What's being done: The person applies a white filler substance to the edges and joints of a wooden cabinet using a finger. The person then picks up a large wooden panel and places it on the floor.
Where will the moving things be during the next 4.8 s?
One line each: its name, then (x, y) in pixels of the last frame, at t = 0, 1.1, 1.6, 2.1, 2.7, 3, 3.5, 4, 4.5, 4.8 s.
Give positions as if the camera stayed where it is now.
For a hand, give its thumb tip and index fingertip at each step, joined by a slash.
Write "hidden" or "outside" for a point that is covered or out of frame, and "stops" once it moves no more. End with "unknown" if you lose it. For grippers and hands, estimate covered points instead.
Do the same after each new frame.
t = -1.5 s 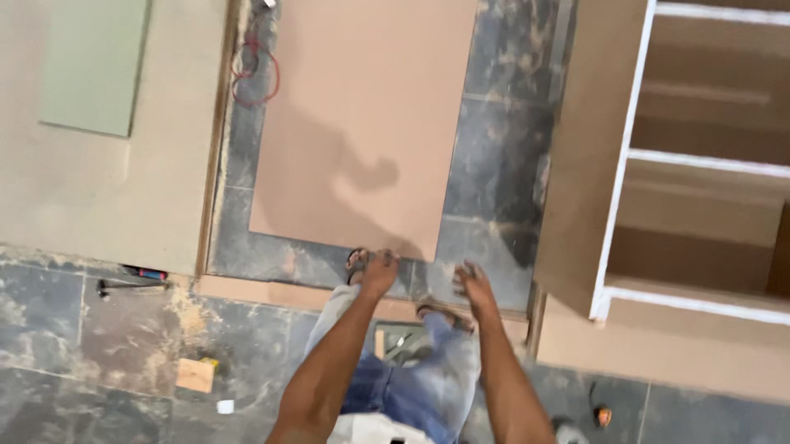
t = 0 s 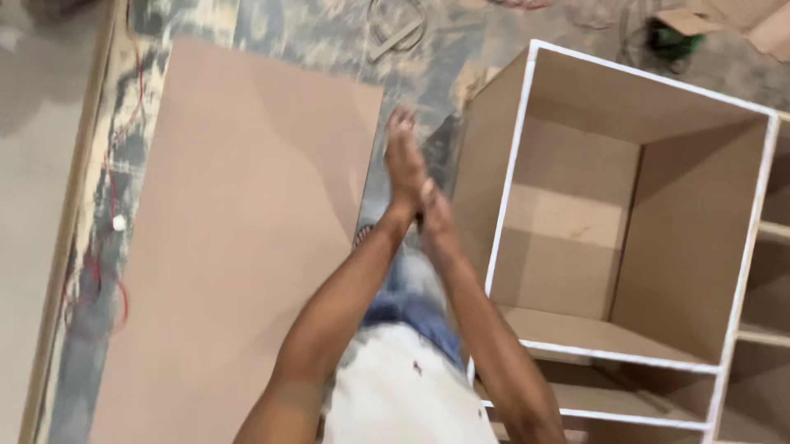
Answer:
large pinkish-brown wooden panel: (241, 241) (241, 241) (241, 241) (301, 110) (231, 115) (210, 124) (228, 113) (246, 127) (243, 149) (247, 150)
left hand: (406, 133)/(406, 114) (345, 92)/(347, 96) (375, 85)/(386, 96) (386, 102)/(390, 99) (381, 43)/(389, 31) (391, 26)/(379, 39) (346, 14)/(347, 28) (372, 29)/(369, 44) (383, 41)/(378, 52) (386, 43)/(382, 55)
right hand: (427, 190)/(405, 177) (293, 21)/(293, 22) (315, 65)/(309, 53) (298, 62)/(306, 64) outside/(276, 3) outside/(275, 3) outside/(280, 2) outside outside/(271, 2) outside/(272, 4)

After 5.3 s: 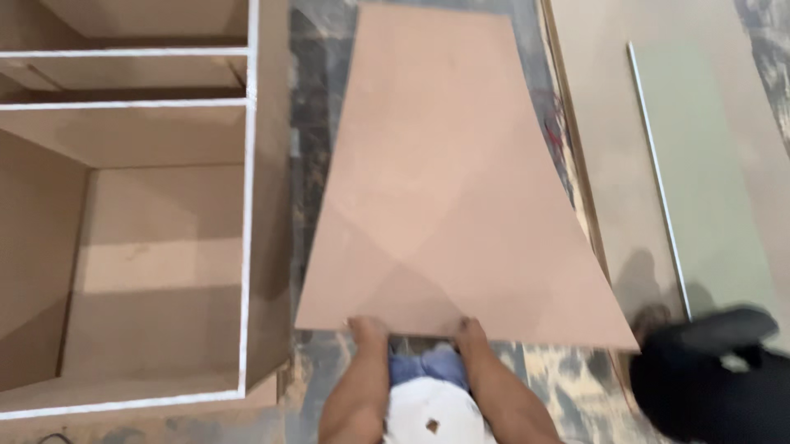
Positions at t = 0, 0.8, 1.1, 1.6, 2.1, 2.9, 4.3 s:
large pinkish-brown wooden panel: (444, 179) (458, 177) (464, 173) (483, 210) (491, 227) (488, 167) (500, 167)
left hand: (357, 312)/(357, 309) (377, 310)/(374, 307) (395, 302)/(392, 295) (411, 296)/(417, 287) (412, 293)/(419, 286) (445, 266)/(454, 262) (523, 283)/(523, 259)
right hand: (468, 302)/(458, 298) (479, 291)/(469, 289) (499, 290)/(488, 287) (517, 291)/(506, 285) (525, 285)/(512, 283) (522, 274)/(503, 277) (559, 285)/(552, 287)

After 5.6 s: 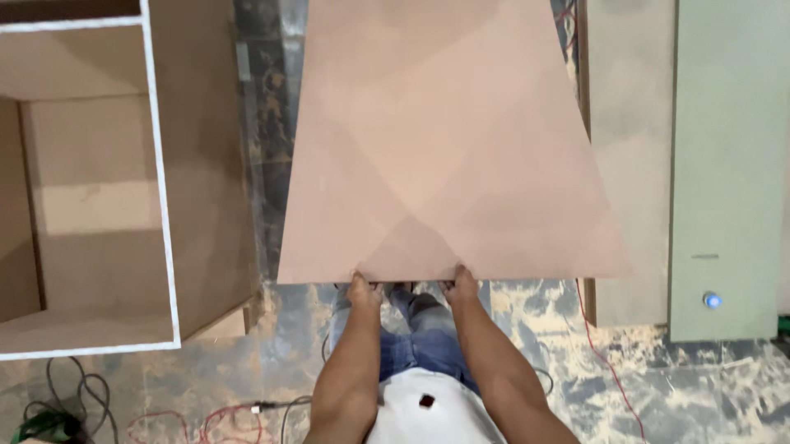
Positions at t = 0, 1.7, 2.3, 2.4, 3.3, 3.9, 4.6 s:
large pinkish-brown wooden panel: (438, 136) (338, 100) (164, 141) (127, 126) outside outside outside
left hand: (351, 258)/(359, 258) (272, 283)/(289, 301) (100, 313)/(125, 327) (85, 312)/(111, 325) outside outside outside
right hand: (460, 255)/(458, 253) (386, 285)/(398, 271) (302, 267)/(353, 277) (261, 264)/(312, 274) (143, 299)/(203, 297) (84, 286)/(136, 277) (68, 289)/(123, 288)

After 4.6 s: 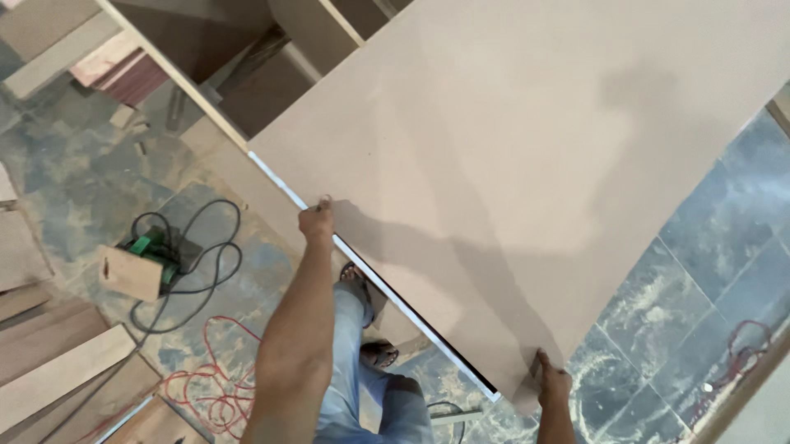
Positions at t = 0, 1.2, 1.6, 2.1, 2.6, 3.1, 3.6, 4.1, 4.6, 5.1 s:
large pinkish-brown wooden panel: (518, 154) (486, 186) (476, 197) (477, 194) (459, 205) (433, 237) (416, 249) (449, 261) (458, 268) (452, 273)
left hand: (326, 194)/(327, 214) (324, 201)/(318, 210) (321, 203)/(315, 212) (309, 223)/(293, 235) (290, 168)/(259, 138) (269, 161)/(243, 129) unknown
right hand: (533, 327)/(543, 351) (518, 341)/(529, 357) (515, 342)/(527, 360) (508, 340)/(524, 359) (504, 364)/(512, 385) (503, 369)/(516, 390) (496, 370)/(511, 386) (482, 397)/(503, 387) (472, 387)/(495, 385) (477, 389)/(496, 387)

